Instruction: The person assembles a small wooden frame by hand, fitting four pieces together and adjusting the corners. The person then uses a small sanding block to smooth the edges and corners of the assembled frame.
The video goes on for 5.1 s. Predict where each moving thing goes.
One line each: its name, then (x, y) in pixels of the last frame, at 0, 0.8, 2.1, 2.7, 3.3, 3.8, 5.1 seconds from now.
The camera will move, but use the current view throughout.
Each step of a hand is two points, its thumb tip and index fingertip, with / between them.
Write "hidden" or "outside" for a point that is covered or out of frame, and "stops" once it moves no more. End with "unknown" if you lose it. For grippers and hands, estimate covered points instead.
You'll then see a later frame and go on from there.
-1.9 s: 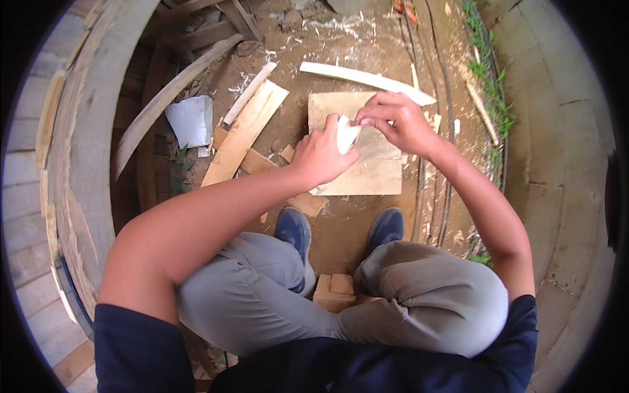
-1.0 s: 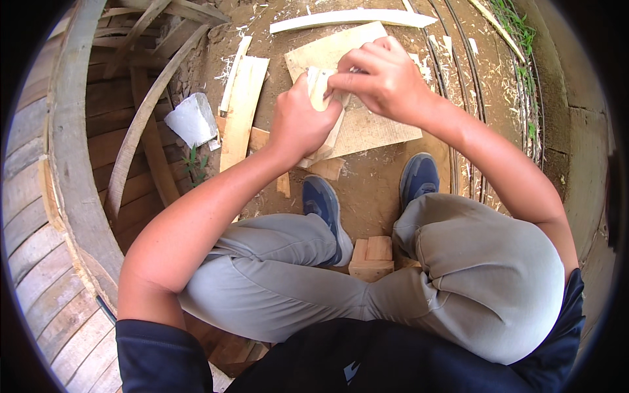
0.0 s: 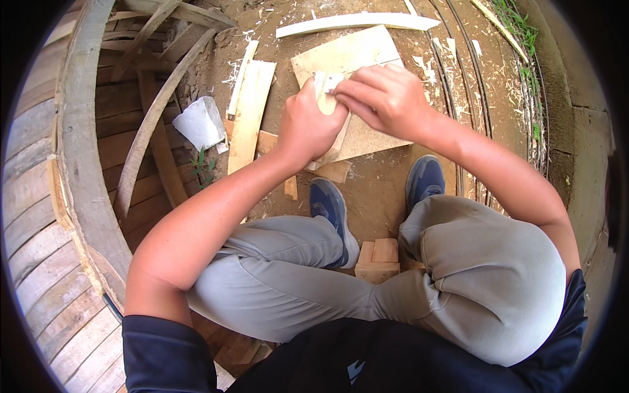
small dark sanding block: (332, 91) (334, 85) (338, 80) (331, 97) (335, 86) (338, 101) (338, 80)
right hand: (345, 96)/(346, 87) (349, 89)/(349, 81) (350, 92)/(351, 83) (347, 97)/(346, 89) (354, 79)/(342, 75) (353, 79)/(342, 77) (348, 80)/(346, 73)

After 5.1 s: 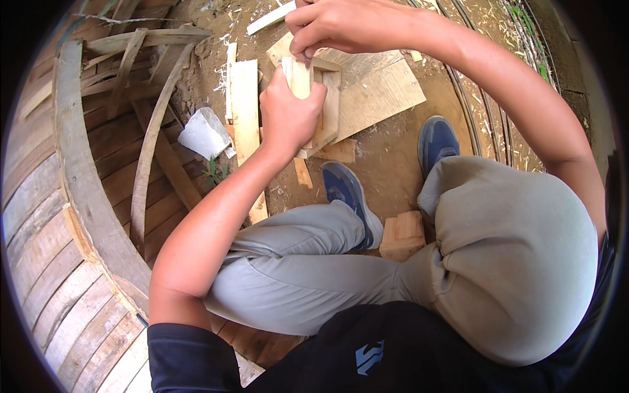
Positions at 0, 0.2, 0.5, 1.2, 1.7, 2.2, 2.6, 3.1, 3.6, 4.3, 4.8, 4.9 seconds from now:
small dark sanding block: (307, 61) (310, 59) (307, 61) (304, 68) (305, 63) (305, 71) (303, 66) (303, 64) (308, 53) (305, 45) (297, 60) (314, 62)
right hand: (318, 59)/(313, 52) (317, 56)/(312, 50) (316, 60)/(307, 60) (313, 66)/(307, 63) (315, 67)/(309, 63) (317, 68)/(313, 63) (315, 67)/(310, 64) (318, 68)/(309, 64) (316, 52)/(307, 50) (310, 45)/(302, 41) (310, 55)/(303, 49) (319, 58)/(313, 54)

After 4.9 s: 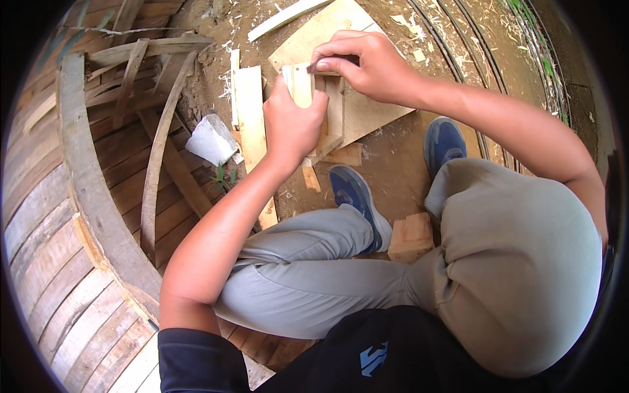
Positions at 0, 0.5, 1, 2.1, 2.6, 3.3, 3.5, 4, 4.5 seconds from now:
small dark sanding block: (313, 68) (315, 36) (293, 58) (292, 61) (280, 65) (286, 61) (275, 69) (293, 69) (284, 70)
right hand: (318, 65)/(312, 60) (322, 44)/(317, 39) (308, 53)/(300, 49) (308, 54)/(300, 54) (293, 59)/(289, 54) (290, 60)/(284, 63) (285, 62)/(280, 65) (300, 63)/(290, 60) (296, 59)/(290, 56)

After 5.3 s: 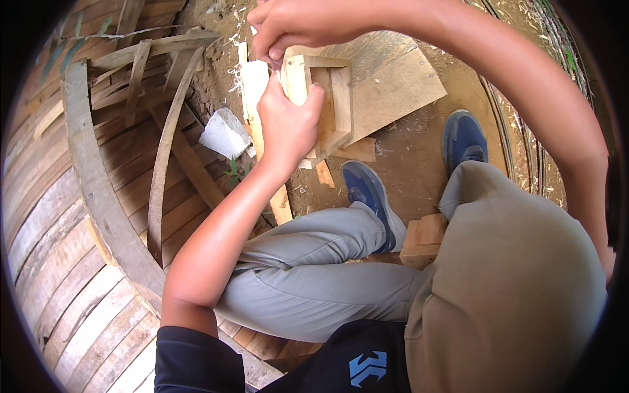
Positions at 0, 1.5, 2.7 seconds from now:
small dark sanding block: (272, 66) (275, 50) (300, 83)
right hand: (283, 59)/(279, 59) (295, 44)/(285, 43) (308, 69)/(304, 70)

